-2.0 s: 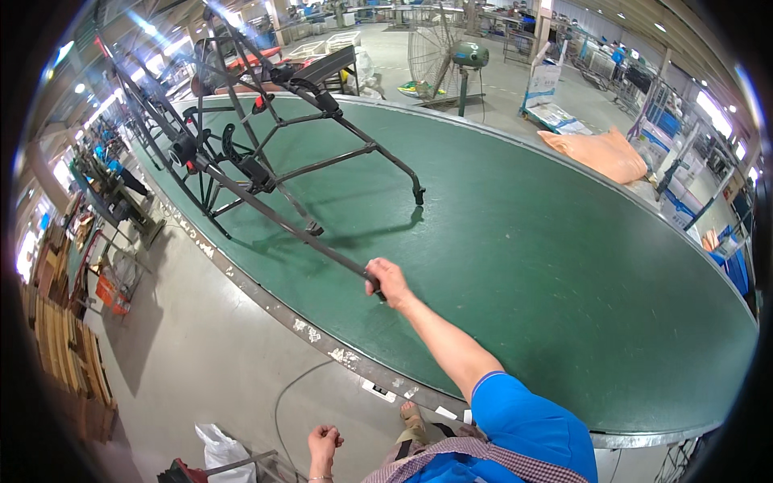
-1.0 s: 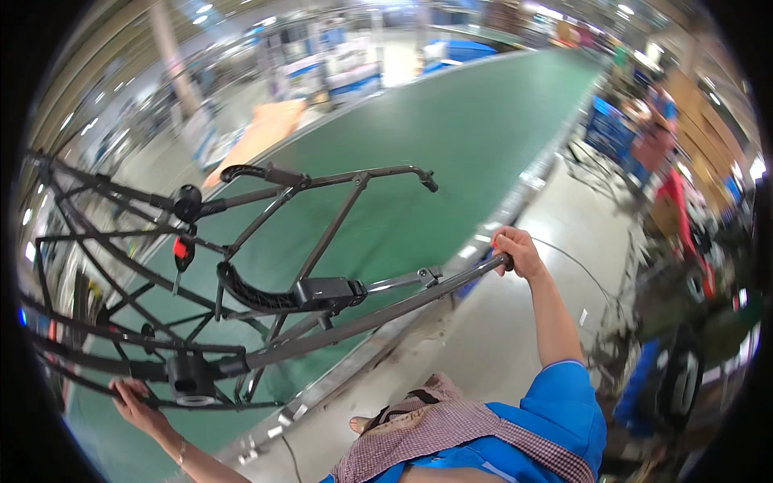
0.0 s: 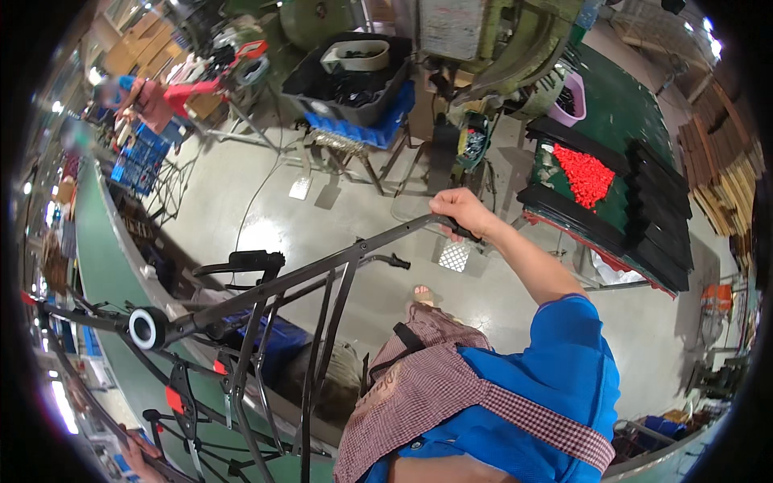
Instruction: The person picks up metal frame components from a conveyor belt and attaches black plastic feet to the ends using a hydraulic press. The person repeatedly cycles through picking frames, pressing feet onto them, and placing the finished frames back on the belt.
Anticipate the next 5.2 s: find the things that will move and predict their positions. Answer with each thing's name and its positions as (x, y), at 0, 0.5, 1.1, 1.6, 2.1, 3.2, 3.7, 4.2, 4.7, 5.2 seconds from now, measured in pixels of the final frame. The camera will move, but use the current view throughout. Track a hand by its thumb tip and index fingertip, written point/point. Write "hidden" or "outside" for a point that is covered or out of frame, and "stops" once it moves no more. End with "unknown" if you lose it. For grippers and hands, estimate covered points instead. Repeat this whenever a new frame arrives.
black metal stroller frame: (230, 356) (275, 210) (302, 159) (307, 150) (310, 155) (291, 166) (286, 180) (234, 190) (243, 188) (218, 168)
long black plastic strip: (443, 151) (443, 151) (443, 151) (447, 153) (447, 155) (465, 164) hidden hidden hidden hidden
left hand: (126, 438)/(121, 424) (136, 272)/(141, 278) (196, 184)/(196, 190) (206, 171)/(208, 179) (205, 177)/(207, 185) (204, 175)/(205, 183) (213, 187)/(210, 194) (180, 196)/(177, 204) (246, 223)/(248, 231) (202, 117)/(193, 105)
right hand: (429, 201)/(436, 215) (464, 139)/(465, 153) (488, 123)/(483, 128) (457, 130)/(465, 125) (450, 134)/(463, 123) (374, 185)/(375, 184) (389, 215)/(386, 212) (338, 200)/(339, 198) (219, 133)/(222, 136) (216, 147)/(221, 151)

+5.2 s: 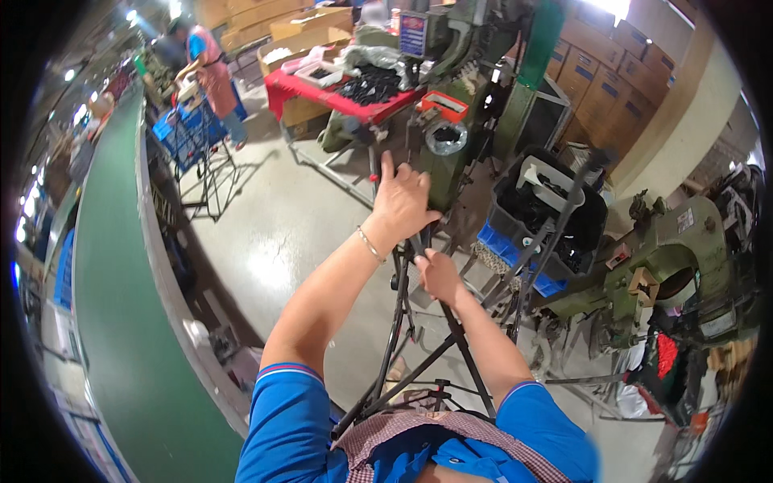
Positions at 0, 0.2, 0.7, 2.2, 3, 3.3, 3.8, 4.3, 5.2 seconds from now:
black metal stroller frame: (441, 314) (446, 261) (408, 197) (417, 130) (408, 71) (407, 71) (411, 69) (409, 63) (397, 185)
long black plastic strip: hidden (376, 182) (401, 171) (416, 128) (407, 114) (409, 120) (409, 125) (410, 118) hidden
left hand: (437, 211)/(427, 178) (404, 215)/(401, 211) (382, 174)/(381, 167) (418, 118)/(419, 117) (398, 101)/(399, 102) (396, 109)/(400, 108) (395, 116)/(397, 112) (394, 108)/(396, 104) (428, 198)/(445, 197)
right hand: (420, 259)/(422, 266) (415, 252)/(418, 242) (488, 304)/(472, 316) (503, 350)/(497, 361) (497, 263)/(492, 275) (496, 260)/(490, 271) (498, 262)/(493, 274) (495, 262)/(489, 274) (350, 285)/(356, 299)

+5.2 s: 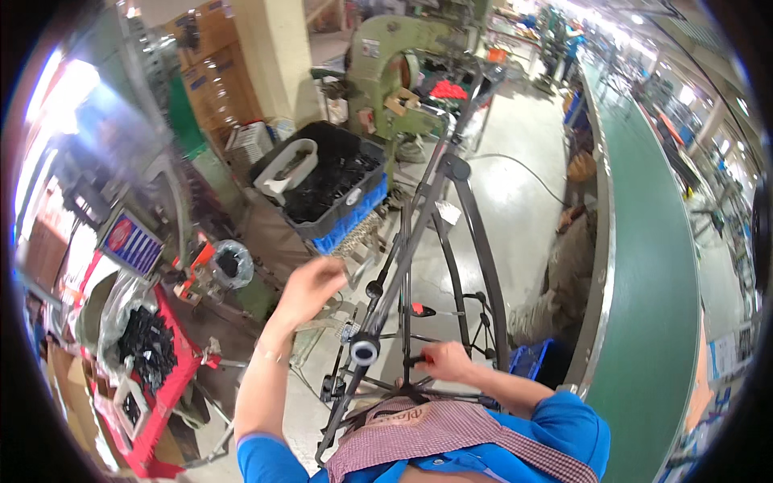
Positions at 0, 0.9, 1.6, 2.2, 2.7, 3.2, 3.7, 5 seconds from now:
black metal stroller frame: (417, 278) hidden outside outside outside stops
small black triangular plastic piece: hidden hidden hidden hidden hidden (160, 385) (163, 380) (195, 389)
right hand: (417, 367)/(427, 360) (382, 450)/(379, 441) (369, 431)/(362, 424) (258, 278)/(255, 272) (245, 258)/(244, 253) (250, 260)/(251, 256) (247, 256)/(249, 256) (220, 282)/(222, 280)

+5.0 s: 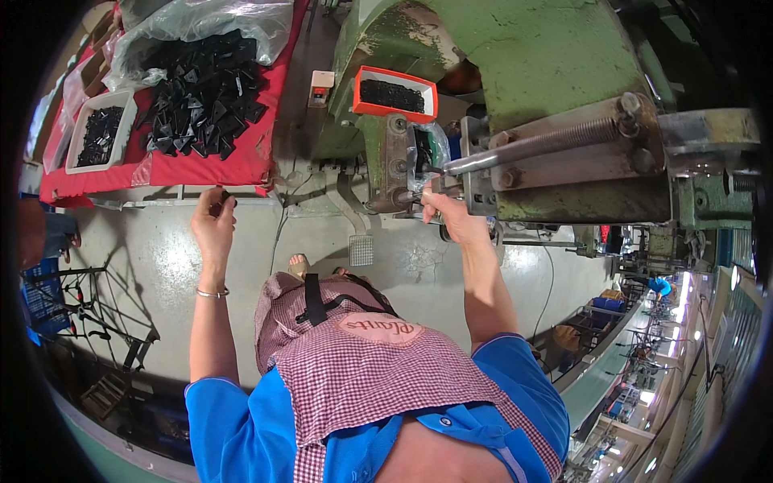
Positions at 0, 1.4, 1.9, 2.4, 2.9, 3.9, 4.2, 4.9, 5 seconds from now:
small black triangular plastic piece: (220, 203) (413, 196) hidden hidden hidden hidden hidden hidden hidden
small black plastic piece: hidden hidden hidden hidden hidden (571, 261) (577, 277) (587, 280) (588, 281)
left hand: (231, 198)/(226, 194) (407, 183)/(404, 186) (364, 196)/(364, 207) (516, 235)/(514, 235) (528, 196)/(538, 191) (570, 264)/(571, 262) (576, 279)/(577, 277) (592, 265)/(593, 264) (590, 264)/(591, 264)
right hand: (428, 193)/(427, 188) (434, 154)/(437, 147) (468, 206)/(468, 201) (520, 283)/(518, 284) (548, 304)/(547, 304) (608, 258)/(606, 261) (601, 257)/(601, 255) (617, 263)/(617, 263) (626, 276)/(627, 276)

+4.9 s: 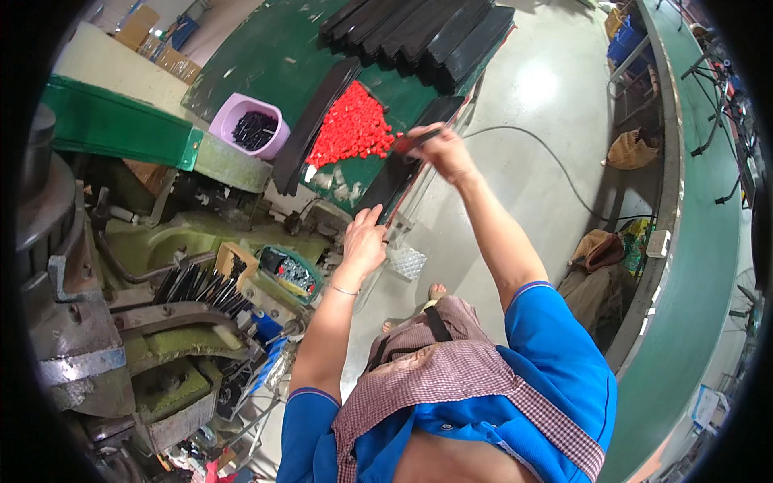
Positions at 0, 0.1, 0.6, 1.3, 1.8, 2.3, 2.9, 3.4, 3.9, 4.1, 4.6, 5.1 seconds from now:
long black plastic strip: (401, 163) (435, 119) (424, 255) (322, 365) (294, 346) (308, 340) (313, 334) (307, 319) stops
small black plastic piece: (359, 322) (363, 318) (386, 296) (273, 323) hidden hidden hidden hidden hidden hidden hidden hidden
left hand: (380, 243)/(381, 238) (381, 241)/(384, 237) (386, 297)/(385, 290) (279, 317)/(280, 316) (272, 322)/(273, 314) (280, 333)/(273, 332) (272, 336)/(273, 328) (381, 316)/(381, 320) (538, 276)/(533, 276) (565, 274)/(560, 272) (599, 215)/(594, 215) (627, 195)/(623, 195)
right hand: (427, 138)/(427, 137) (481, 115)/(482, 113) (429, 237)/(425, 222) (321, 344)/(308, 329) (292, 327)/(288, 315) (406, 141)/(409, 135) (399, 147)/(401, 143) (546, 246)/(544, 240) (638, 325)/(638, 321) (652, 327)/(651, 325) (697, 243)/(693, 242) (720, 257)/(717, 257)

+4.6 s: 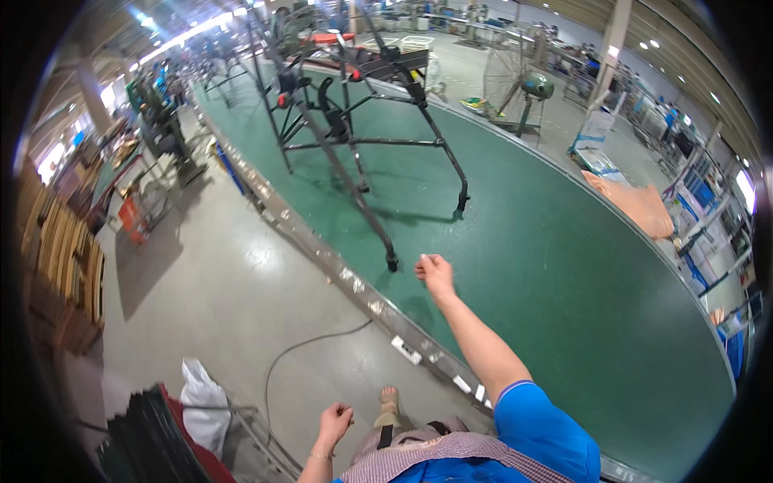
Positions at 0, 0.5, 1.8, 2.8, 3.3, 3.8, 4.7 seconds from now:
black metal stroller frame: (344, 115) (356, 104) hidden hidden hidden hidden hidden
left hand: (352, 411)/(351, 412) (340, 363)/(340, 366) unknown
right hand: (424, 257)/(421, 261) (452, 225)/(449, 230) unknown

